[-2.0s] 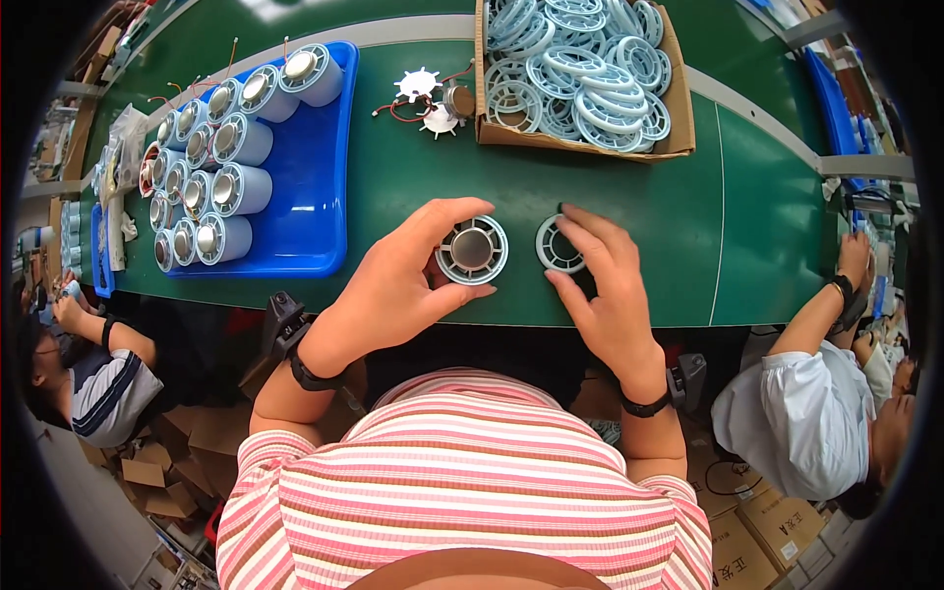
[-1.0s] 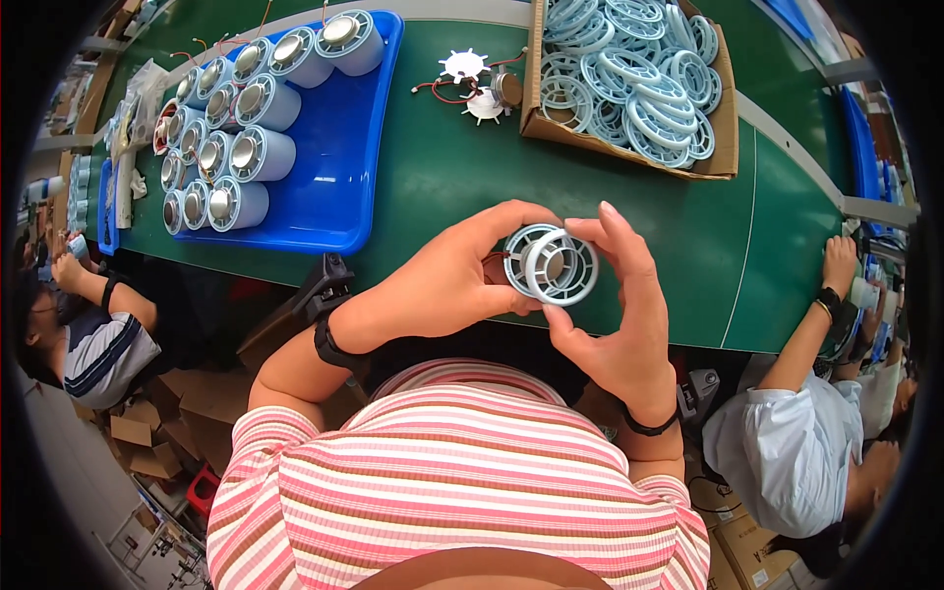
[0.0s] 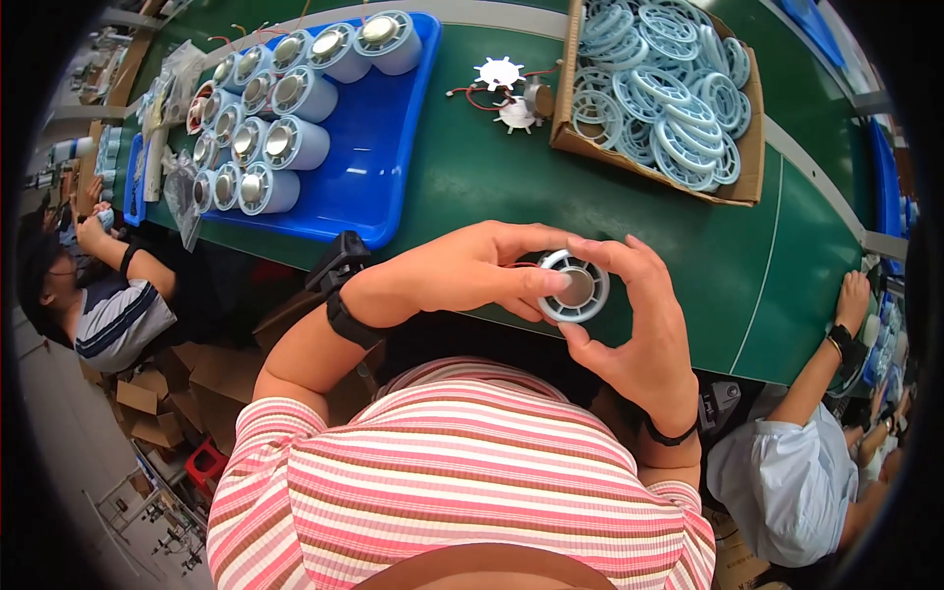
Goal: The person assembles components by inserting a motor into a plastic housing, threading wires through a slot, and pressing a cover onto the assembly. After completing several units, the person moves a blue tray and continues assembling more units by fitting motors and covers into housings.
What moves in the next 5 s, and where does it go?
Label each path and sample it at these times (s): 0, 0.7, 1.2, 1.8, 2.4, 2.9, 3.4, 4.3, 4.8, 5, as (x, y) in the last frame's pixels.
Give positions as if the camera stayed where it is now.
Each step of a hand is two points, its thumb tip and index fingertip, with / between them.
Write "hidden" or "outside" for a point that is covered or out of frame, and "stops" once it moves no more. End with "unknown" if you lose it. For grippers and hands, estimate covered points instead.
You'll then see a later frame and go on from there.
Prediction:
light blue cylindrical motor housing: (571, 286) (586, 288) (815, 286) (815, 286) hidden hidden hidden hidden hidden hidden
light blue spoked ring cover: (574, 288) (602, 287) (819, 288) hidden hidden hidden hidden hidden hidden hidden
light blue cylindrical motor housing: (297, 143) (297, 143) (318, 155) (398, 173) (526, 237) (552, 260) (575, 279) (577, 276) (782, 283) (782, 283)
light blue spoked ring cover: hidden hidden hidden (618, 227) (608, 250) (610, 280) (577, 280) (580, 280) (741, 285) (795, 288)
left hand: (564, 285)/(586, 247) (516, 228)/(520, 175) (314, 174)/(317, 109) (398, 215)/(400, 142) (523, 266)/(545, 193) (540, 295)/(563, 224) (559, 310)/(597, 242) (566, 247)/(580, 232) (268, 207)/(269, 157) (267, 209)/(276, 151)
right hand: (579, 324)/(592, 252) (590, 310)/(628, 249) (744, 188)/(750, 156) (622, 259)/(626, 240) (575, 273)/(624, 219) (588, 308)/(641, 242) (568, 314)/(599, 240) (574, 304)/(590, 241) (732, 202)/(749, 172) (690, 110)/(699, 98)

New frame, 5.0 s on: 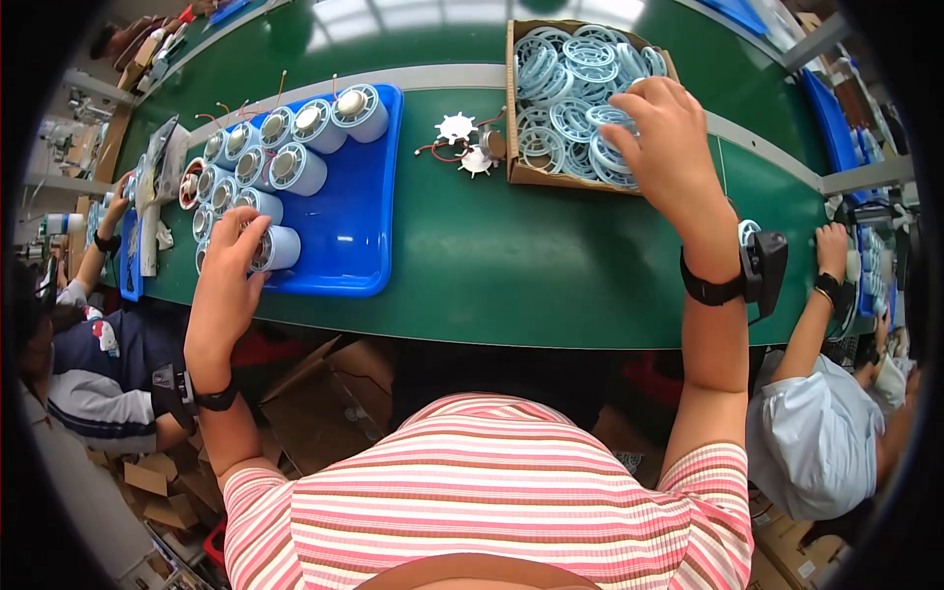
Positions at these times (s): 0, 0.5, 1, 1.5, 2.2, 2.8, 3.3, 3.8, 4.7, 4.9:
light blue cylindrical motor housing: (274, 248) (471, 286) (499, 274) (512, 281) (548, 297) (548, 304) (667, 261) (716, 248) stops
light blue spoked ring cover: (612, 121) (571, 224) (568, 262) (580, 265) (553, 298) (550, 304) (680, 260) (727, 244) stops
light blue cylindrical motor housing: (360, 112) (360, 112) (360, 112) (360, 112) (360, 112) (360, 112) (370, 109) (359, 107) (496, 262) (517, 272)
light blue spoked ring cover: hidden hidden hidden hidden hidden hidden hidden (617, 121) (574, 261) (586, 259)
left hand: (263, 277)/(266, 223) (447, 319)/(466, 252) (512, 307)/(506, 238) (522, 316)/(521, 247) (544, 332)/(558, 266) (541, 294)/(553, 267) (383, 156)/(389, 107) (359, 143)/(360, 79) (510, 300)/(513, 227) (528, 311)/(532, 238)
right hand: (615, 121)/(621, 108) (589, 252)/(595, 228) (556, 289)/(586, 220) (574, 287)/(604, 230) (551, 325)/(556, 254) (549, 331)/(558, 264) (661, 284)/(684, 231) (624, 139)/(618, 113) (576, 283)/(588, 239) (573, 287)/(590, 233)

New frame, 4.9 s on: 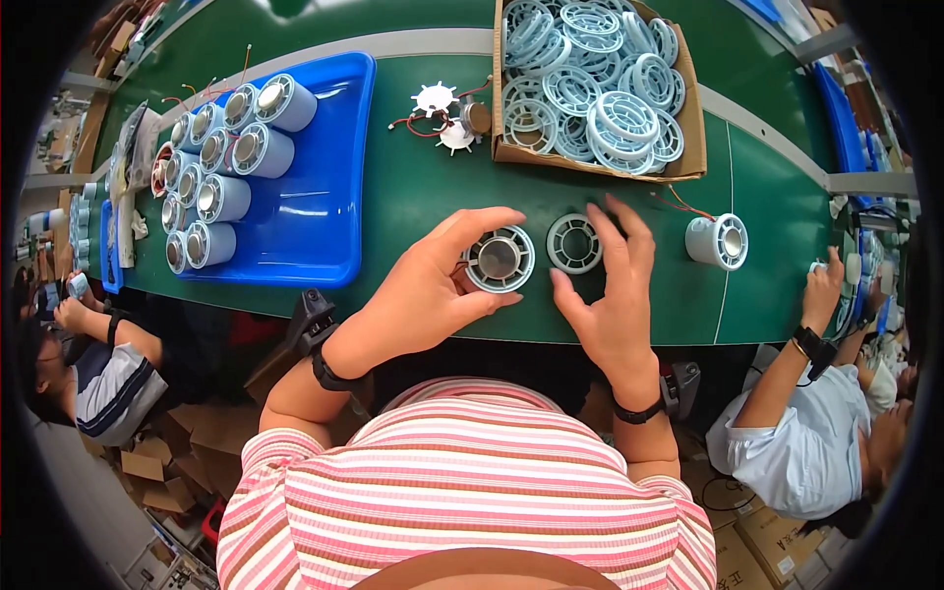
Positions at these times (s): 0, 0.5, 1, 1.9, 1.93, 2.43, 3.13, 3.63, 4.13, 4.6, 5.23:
light blue cylindrical motor housing: (497, 258) (491, 262) (517, 286) (524, 295) (525, 298) (610, 272) (770, 241) (770, 241) (770, 241) (770, 241) hidden
light blue spoked ring cover: (575, 243) (578, 250) (526, 288) (528, 293) (531, 294) (620, 266) (781, 237) (781, 237) (781, 237) hidden hidden
light blue cylindrical motor housing: (263, 150) (263, 150) (263, 150) (263, 150) (263, 150) (263, 150) (288, 175) (468, 255) (487, 248) (506, 254) (502, 255)
light blue spoked ring cover: hidden hidden hidden hidden hidden hidden (618, 117) (564, 258) (563, 256) (510, 254) (509, 258)
left hand: (509, 300)/(516, 220) (509, 300)/(507, 217) (527, 323)/(543, 251) (515, 292)/(536, 256) (514, 289)/(536, 255) (470, 254)/(459, 208) (300, 198)/(274, 136) (466, 288)/(468, 215) (490, 289)/(503, 214) (501, 293)/(512, 218) (472, 270)/(514, 218)
right hand: (560, 272)/(580, 215) (565, 271)/(593, 220) (524, 322)/(528, 252) (529, 328)/(536, 267) (528, 328)/(534, 266) (603, 289)/(610, 240) (630, 134)/(637, 117) (566, 304)/(570, 266) (554, 283)/(589, 217) (505, 291)/(534, 190) (500, 294)/(528, 213)

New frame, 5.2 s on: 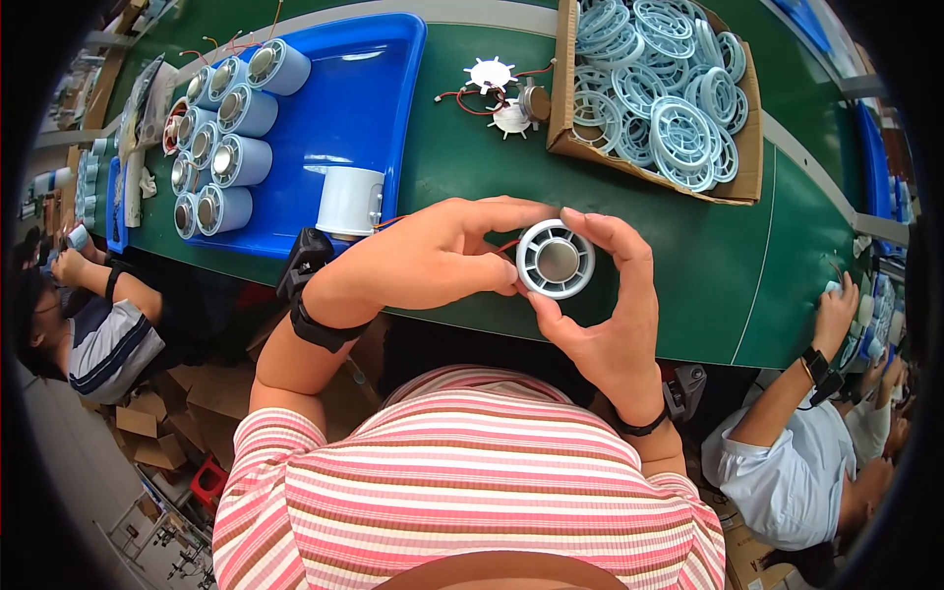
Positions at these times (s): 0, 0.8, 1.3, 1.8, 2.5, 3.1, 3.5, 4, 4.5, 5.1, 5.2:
light blue cylindrical motor housing: (553, 258) (553, 261) (557, 256) (559, 250) (562, 248) (561, 249) (560, 251) (646, 266) (771, 244) (760, 273) (787, 266)
light blue spoked ring cover: (556, 260) (554, 263) (564, 257) (568, 250) (571, 249) (568, 250) (566, 253) (658, 269) (776, 246) (759, 270) (786, 262)
light blue cylindrical motor housing: (351, 202) (351, 202) (351, 202) (351, 202) (351, 202) (351, 202) (351, 202) (351, 202) (373, 194) (507, 217) (510, 222)
left hand: (518, 269)/(565, 218) (542, 249)/(565, 220) (397, 264)/(411, 185) (397, 249)/(412, 190) (456, 262)/(450, 253) (453, 220)/(461, 206) (458, 213)/(460, 192) (375, 204)/(355, 142) (396, 218)/(378, 125) (490, 215)/(513, 172) (502, 220)/(523, 185)
right hand: (539, 294)/(585, 217) (532, 295)/(582, 217) (543, 285)/(551, 216) (537, 266)/(540, 200) (533, 265)/(539, 197) (530, 264)/(538, 198) (529, 265)/(536, 201) (623, 275)/(649, 218) (756, 211)/(790, 180) (742, 270)/(777, 242) (763, 256)/(796, 243)

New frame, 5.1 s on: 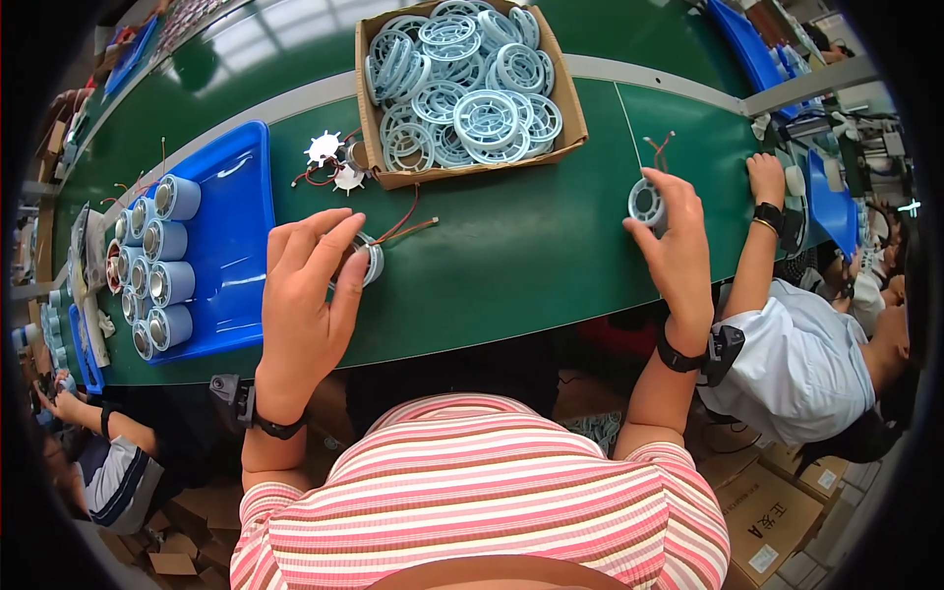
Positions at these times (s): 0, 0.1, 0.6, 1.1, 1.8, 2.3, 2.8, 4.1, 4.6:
light blue cylindrical motor housing: (649, 204) (675, 184) (675, 180) (674, 177) (674, 177) (674, 177) (674, 177) hidden hidden
light blue spoked ring cover: (646, 202) (674, 181) (681, 176) (690, 171) (690, 171) (690, 171) (690, 171) hidden hidden
light blue cylindrical motor housing: (361, 260) (368, 263) (358, 276) (397, 250) (416, 279) (448, 291) (451, 295) (611, 195) (639, 183)
light blue spoked ring cover: (485, 118) (485, 118) (485, 118) (498, 105) (498, 262) (454, 291) (456, 296) (628, 190) (653, 180)
left hand: (359, 263)/(361, 222) (373, 264)/(375, 228) (391, 280)/(348, 243) (412, 274)/(383, 204) (433, 315)/(417, 241) (451, 320)/(457, 250) (444, 329)/(456, 260) (188, 331)/(152, 303) (228, 340)/(170, 302)
right hand: (632, 211)/(655, 168) (648, 187)/(679, 159) (622, 147)/(627, 136) (511, 100)/(497, 78) (489, 295)/(487, 237) (453, 322)/(442, 252) (460, 328)/(451, 262) (600, 204)/(604, 163) (497, 113)/(505, 101)

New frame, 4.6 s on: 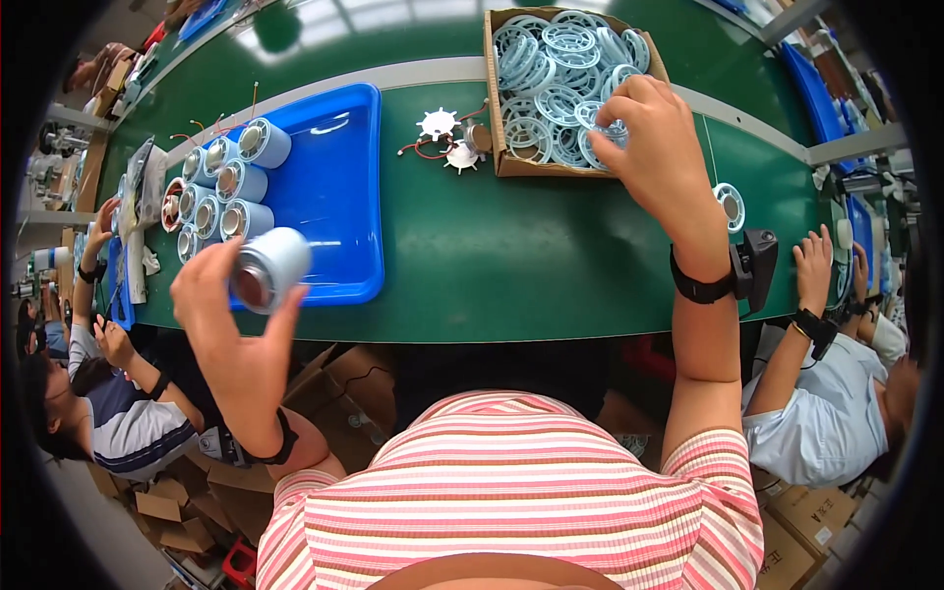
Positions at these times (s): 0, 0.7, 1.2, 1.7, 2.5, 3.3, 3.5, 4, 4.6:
light blue cylindrical motor housing: (270, 270) (507, 265) (516, 258) (514, 266) (507, 264) (510, 268) (512, 267) (509, 264) (496, 260)
light blue spoked ring cover: (603, 121) (577, 254) (577, 242) stops
left hand: (303, 293)/(250, 241) (492, 310)/(515, 224) (520, 290)/(510, 247) (521, 295)/(508, 262) (519, 289)/(487, 257) (519, 293)/(501, 263) (519, 294)/(500, 265) (520, 292)/(495, 256) (528, 284)/(474, 239)
right hand: (603, 121)/(610, 112) (581, 258)/(580, 238) (534, 293)/(542, 269) (538, 296)/(546, 285) (533, 294)/(543, 283) (536, 295)/(541, 281) (534, 295)/(541, 285) (528, 291)/(538, 281) (539, 288)/(550, 279)

